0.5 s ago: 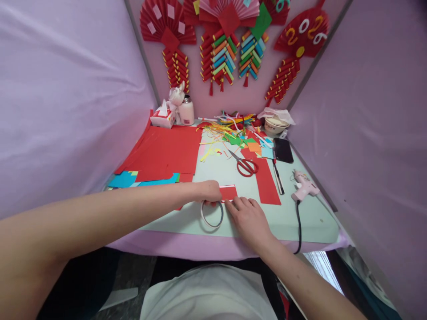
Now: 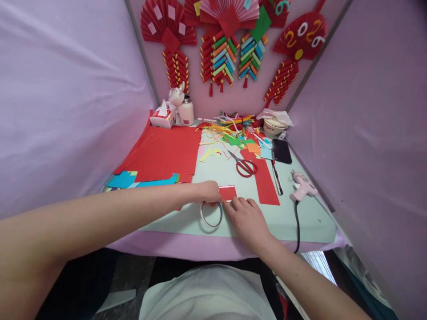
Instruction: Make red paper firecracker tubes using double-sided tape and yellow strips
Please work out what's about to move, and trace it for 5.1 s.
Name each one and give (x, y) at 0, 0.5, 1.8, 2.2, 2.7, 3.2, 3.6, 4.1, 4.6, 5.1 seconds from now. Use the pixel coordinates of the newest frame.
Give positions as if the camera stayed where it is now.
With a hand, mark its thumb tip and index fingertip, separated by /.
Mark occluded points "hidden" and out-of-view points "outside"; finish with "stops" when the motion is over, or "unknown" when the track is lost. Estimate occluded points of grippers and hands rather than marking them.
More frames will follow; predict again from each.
roll of white double-sided tape: (211, 212) (210, 213) (212, 210) (211, 210) (207, 197) (214, 196) (203, 201) (202, 194) stops
red-handled scissors: (242, 164) (240, 165) (244, 223) (244, 223) (244, 222) (250, 224) (243, 169) (239, 168) stops
small red paper square: (228, 193) (228, 193) (228, 193) (228, 193) (228, 193) (228, 193) (228, 193) (225, 194) (222, 217) (226, 201)
left hand: (221, 205)/(215, 207) (218, 204)/(214, 206) (221, 204)/(216, 205) (222, 204)/(216, 203) (219, 192)/(215, 192) (224, 186)/(220, 188) (211, 182)/(209, 186) (206, 179)/(204, 182) stops
right hand: (234, 211)/(224, 201) (244, 168)/(245, 169) (250, 226)/(249, 220) (249, 226)/(250, 222) (251, 227)/(250, 222) (255, 228)/(252, 221) (247, 173)/(248, 167) (226, 212)/(221, 204) (227, 233)/(218, 230) (234, 192)/(234, 194)

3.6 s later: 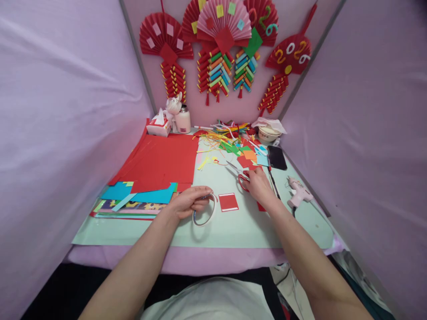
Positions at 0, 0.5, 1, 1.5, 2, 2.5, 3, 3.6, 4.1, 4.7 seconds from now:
roll of white double-sided tape: (204, 211) (202, 204) (202, 204) (202, 205) (209, 212) (209, 214) (208, 212) (210, 211) stops
small red paper square: (228, 202) (225, 203) (223, 228) (226, 210) stops
left hand: (212, 191)/(209, 195) (206, 188)/(204, 191) (206, 188)/(204, 191) (206, 188)/(204, 191) (217, 201)/(218, 204) (223, 201)/(221, 200) (223, 195)/(218, 196) (229, 183)/(228, 186) (227, 193)/(226, 196) (219, 202)/(222, 203)
right hand: (246, 180)/(247, 174) (227, 221)/(222, 213) (229, 244)/(219, 241) (234, 200)/(234, 202) (227, 199)/(226, 205) (232, 200)/(232, 204) (235, 199)/(236, 203) stops

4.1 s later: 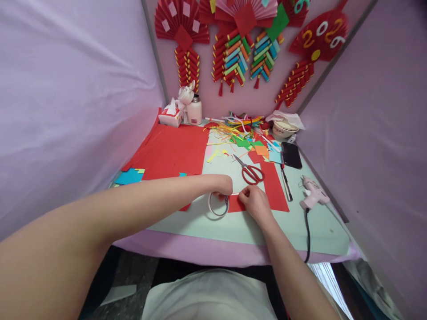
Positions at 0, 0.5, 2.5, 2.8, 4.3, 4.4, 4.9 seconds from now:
roll of white double-sided tape: (218, 204) (219, 203) (214, 205) (214, 206) (214, 204) (214, 203) (211, 196)
red-handled scissors: (248, 171) (248, 171) (248, 171) (247, 170) (246, 215) stops
left hand: (235, 187)/(235, 190) (226, 195)/(230, 197) (223, 198)/(217, 203) (226, 201)/(218, 205) (221, 197)/(217, 202) (221, 198)/(217, 201) (225, 186)/(219, 187)
right hand: (242, 195)/(243, 198) (242, 195)/(244, 198) (237, 208)/(229, 195) (251, 179)/(249, 174) (250, 220)/(250, 213) stops

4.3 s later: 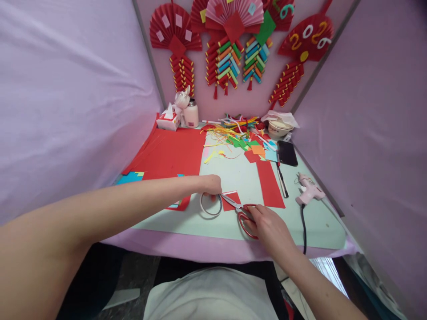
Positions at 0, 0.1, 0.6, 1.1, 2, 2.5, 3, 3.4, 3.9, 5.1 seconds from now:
roll of white double-sided tape: (211, 203) (211, 202) (208, 196) (213, 194) (209, 186) (210, 185) (208, 184) (204, 179) stops
red-handled scissors: (242, 212) (242, 212) (242, 212) (244, 222) (243, 170) stops
small red paper square: (231, 202) (231, 202) (231, 202) (231, 202) (226, 202) (224, 201) (225, 200) (224, 197) (223, 197) (220, 168)
left hand: (218, 196)/(213, 201) (218, 197)/(213, 200) (221, 185)/(215, 187) (226, 184)/(221, 186) (212, 171)/(210, 173) (212, 171)/(210, 173) (210, 170)/(208, 172) (204, 167)/(202, 168) stops
right hand: (246, 217)/(246, 211) (246, 217)/(246, 211) (246, 217)/(245, 212) (250, 226)/(244, 220) (234, 195)/(231, 188) (224, 207)/(221, 196) (220, 207)/(217, 195) (225, 205)/(226, 184) (229, 201)/(226, 186) (248, 159)/(252, 160)

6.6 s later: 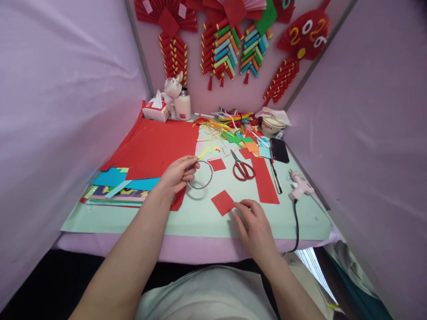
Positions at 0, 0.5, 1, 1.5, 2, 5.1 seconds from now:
roll of white double-sided tape: (199, 174) (201, 176) (218, 184) (216, 185) (202, 195) hidden
left hand: (199, 160)/(196, 163) (201, 162)/(198, 163) (224, 183)/(226, 182) (224, 185)/(228, 186) (224, 187)/(218, 190) unknown
right hand: (237, 214)/(232, 203) (224, 215)/(219, 210) (234, 184)/(229, 182) (229, 182)/(226, 183) (236, 183)/(235, 187) (228, 201)/(220, 198)

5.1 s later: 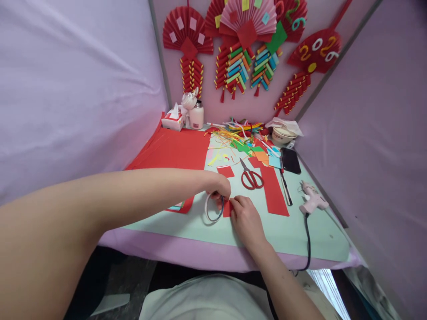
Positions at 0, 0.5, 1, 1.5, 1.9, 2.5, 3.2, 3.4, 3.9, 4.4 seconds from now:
red-handled scissors: (249, 176) (249, 176) (249, 176) (249, 176) (249, 175) (244, 225) (245, 225) (244, 223) stops
right hand: (235, 208)/(228, 204) (234, 209)/(228, 204) (235, 213)/(225, 200) (245, 191)/(242, 188) (253, 180)/(255, 182) (252, 234)/(254, 223) (250, 232)/(253, 222) (248, 228)/(251, 219) (246, 226)/(248, 219) (247, 224)/(250, 222)

